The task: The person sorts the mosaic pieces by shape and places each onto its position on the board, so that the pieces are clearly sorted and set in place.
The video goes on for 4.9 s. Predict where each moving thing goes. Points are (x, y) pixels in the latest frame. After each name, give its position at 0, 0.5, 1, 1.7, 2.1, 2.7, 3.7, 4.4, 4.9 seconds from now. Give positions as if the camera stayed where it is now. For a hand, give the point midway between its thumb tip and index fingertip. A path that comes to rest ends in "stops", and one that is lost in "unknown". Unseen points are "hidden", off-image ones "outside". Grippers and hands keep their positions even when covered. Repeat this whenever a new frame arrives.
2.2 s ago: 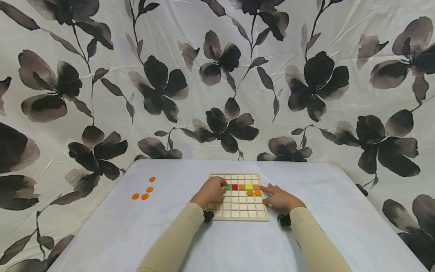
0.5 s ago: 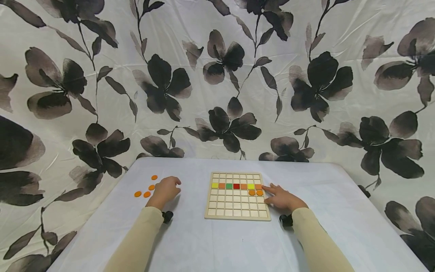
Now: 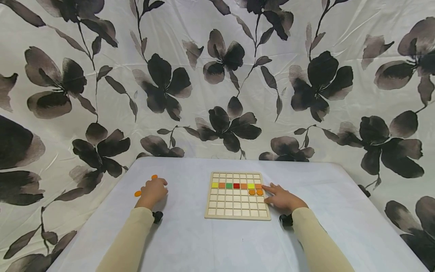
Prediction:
left hand: (161, 187) (154, 190) (152, 190) (149, 191) (153, 192) (162, 189) (181, 188) (193, 187) (203, 188)

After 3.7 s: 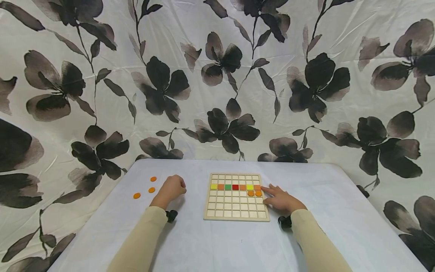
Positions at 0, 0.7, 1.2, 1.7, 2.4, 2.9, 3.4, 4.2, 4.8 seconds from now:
left hand: (180, 190) (192, 189) (201, 189) (213, 190) (224, 191) (228, 192) (234, 191) (239, 192) (240, 191)

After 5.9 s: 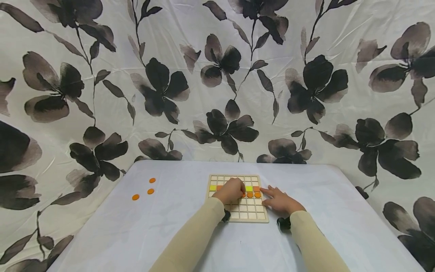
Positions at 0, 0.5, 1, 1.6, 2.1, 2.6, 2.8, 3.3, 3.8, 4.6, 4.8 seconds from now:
left hand: (237, 193) (228, 190) (210, 185) (190, 186) (171, 187) (156, 188) (152, 188) (147, 191) (147, 193) (169, 187) (176, 185)

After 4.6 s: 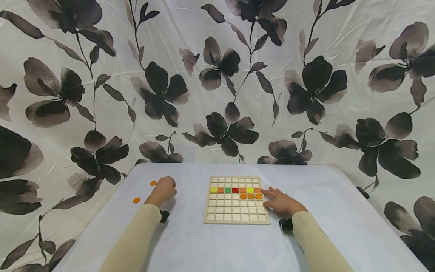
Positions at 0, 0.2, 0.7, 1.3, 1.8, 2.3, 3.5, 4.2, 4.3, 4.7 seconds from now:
orange round mosaic piece: hidden hidden (191, 185) (198, 187) (206, 186) (216, 188) hidden hidden hidden hidden
left hand: (170, 190) (176, 187) (187, 187) (196, 189) (203, 189) (212, 190) (228, 195) (230, 195) stops

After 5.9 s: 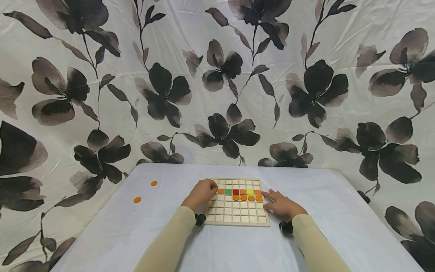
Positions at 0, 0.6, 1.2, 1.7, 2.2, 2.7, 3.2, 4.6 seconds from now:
left hand: (212, 188) (196, 190) (176, 193) (158, 195) (146, 195) (140, 197) (137, 199) (139, 201)

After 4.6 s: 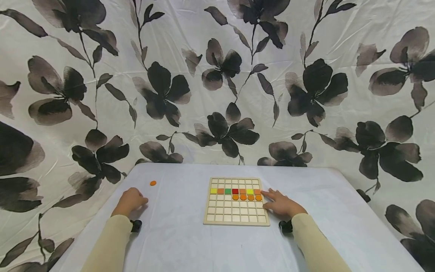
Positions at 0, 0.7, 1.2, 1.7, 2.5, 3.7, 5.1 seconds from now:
orange round mosaic piece: hidden hidden (167, 193) (176, 192) (193, 192) (219, 191) hidden
left hand: (138, 201) (151, 196) (162, 192) (172, 191) (189, 191) (215, 192) (224, 196)

